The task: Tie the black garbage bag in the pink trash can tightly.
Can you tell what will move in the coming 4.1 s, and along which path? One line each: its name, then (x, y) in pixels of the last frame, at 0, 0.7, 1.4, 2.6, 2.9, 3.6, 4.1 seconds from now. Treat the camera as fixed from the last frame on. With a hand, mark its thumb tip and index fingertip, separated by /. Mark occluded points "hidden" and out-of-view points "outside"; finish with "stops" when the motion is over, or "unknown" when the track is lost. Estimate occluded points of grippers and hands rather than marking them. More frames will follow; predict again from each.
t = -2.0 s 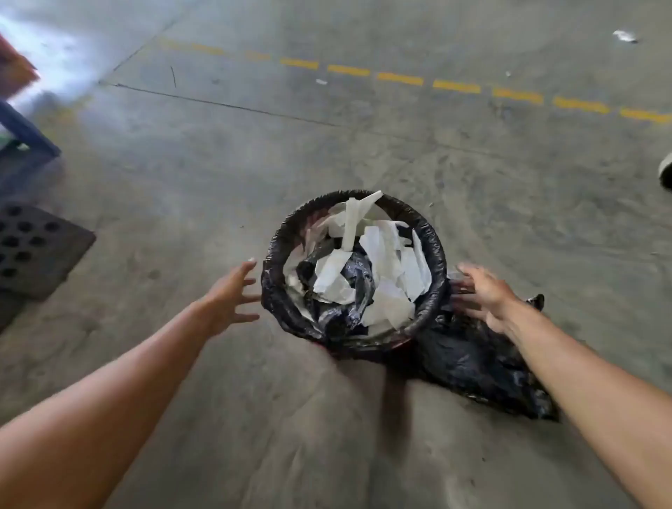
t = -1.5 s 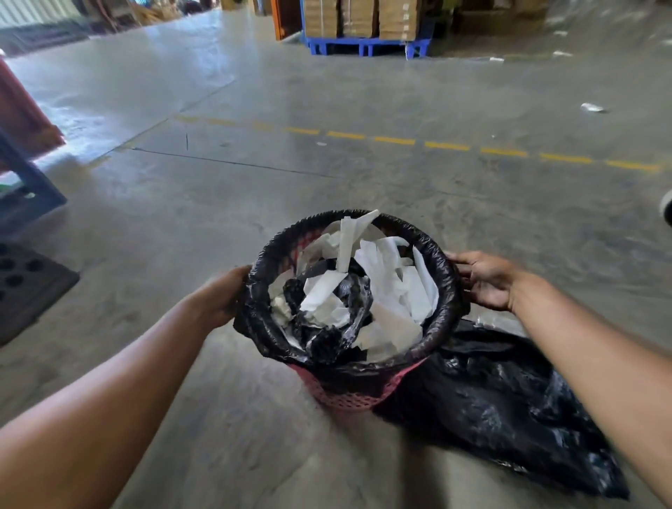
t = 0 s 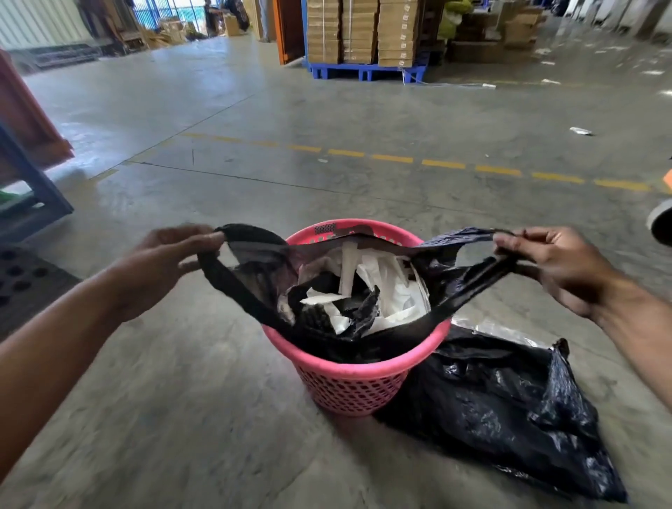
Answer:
filled black garbage bag: (352, 299) (358, 300) (365, 318) (361, 316) (366, 318) (357, 318) (358, 317)
left hand: (219, 240)/(224, 250) (358, 230)/(360, 225) (374, 248)/(369, 270) (364, 274)/(363, 275) (357, 291)/(358, 283) (295, 311)/(291, 310) (341, 251)/(350, 279)
right hand: (498, 241)/(491, 249) (328, 320)/(324, 329) (346, 226)/(351, 227) (384, 239)/(361, 222) (365, 249)/(332, 242) (399, 294)/(385, 281) (401, 269)/(392, 267)

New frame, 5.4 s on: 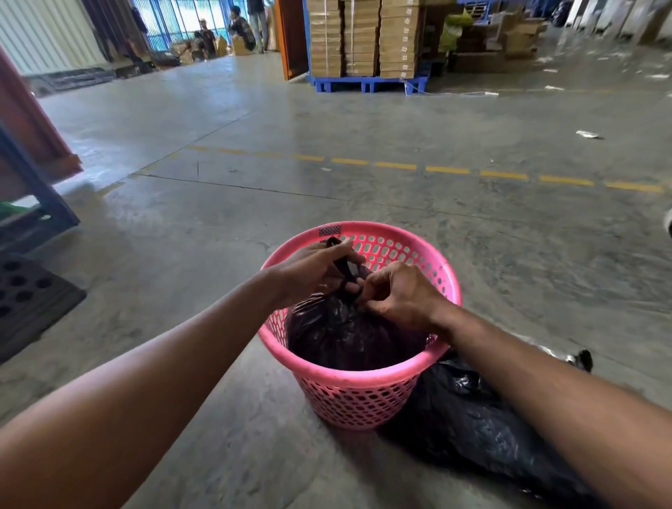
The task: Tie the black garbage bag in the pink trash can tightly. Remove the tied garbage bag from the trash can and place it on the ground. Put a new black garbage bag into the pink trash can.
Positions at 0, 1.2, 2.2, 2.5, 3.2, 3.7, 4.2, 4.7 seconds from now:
filled black garbage bag: (352, 331) (361, 324) hidden hidden outside outside outside outside
left hand: (350, 242)/(362, 262) (352, 298)/(359, 288) unknown
right hand: (363, 306)/(363, 309) (421, 268)/(429, 246) unknown

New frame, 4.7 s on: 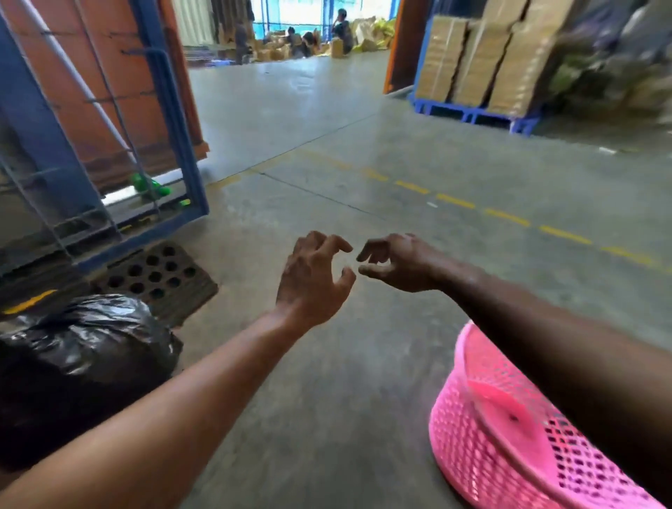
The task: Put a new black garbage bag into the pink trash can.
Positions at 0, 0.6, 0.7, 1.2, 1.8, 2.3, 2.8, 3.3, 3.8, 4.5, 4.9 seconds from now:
pink trash can: (530, 436) (530, 436) (530, 436) (545, 420) (563, 439) (578, 493) stops
empty black garbage bag: outside outside outside outside outside hidden outside (645, 481) (635, 464) outside outside
left hand: (357, 271)/(356, 253) outside outside outside/(668, 483) outside/(666, 506) outside outside (567, 366)/(534, 338) (573, 360)/(558, 349) (530, 359)/(514, 361) outside/(474, 478)
right hand: (365, 269)/(367, 263) outside outside outside outside outside outside (627, 454)/(622, 431) (660, 413)/(642, 400) outside outside

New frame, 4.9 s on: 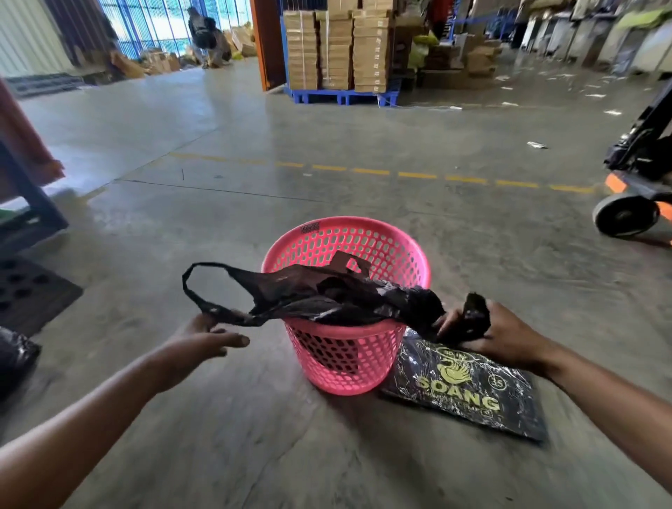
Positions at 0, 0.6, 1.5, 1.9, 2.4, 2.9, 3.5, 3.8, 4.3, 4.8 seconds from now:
pink trash can: (344, 320) (344, 320) (344, 320) (344, 320) (344, 320) (344, 320) (346, 300) (345, 313) (340, 312) (338, 332)
empty black garbage bag: (336, 297) (337, 298) (347, 293) (344, 315) (342, 293) (341, 292) (349, 300) (346, 315) (341, 293) (336, 286)
left hand: (248, 344)/(250, 325) (270, 259)/(253, 245) (262, 337)/(248, 278) (241, 373)/(238, 282) (253, 265)/(261, 262) (240, 220)/(244, 224) (293, 216)/(286, 223) (295, 230)/(293, 238) (264, 252)/(271, 259) (248, 271)/(251, 272)
right hand: (446, 349)/(437, 333) (409, 322)/(426, 290) (452, 303)/(472, 268) (464, 339)/(475, 272) (440, 261)/(436, 263) (413, 225)/(412, 227) (386, 217)/(392, 222) (378, 223)/(384, 229) (411, 238)/(409, 245) (417, 263)/(421, 290)

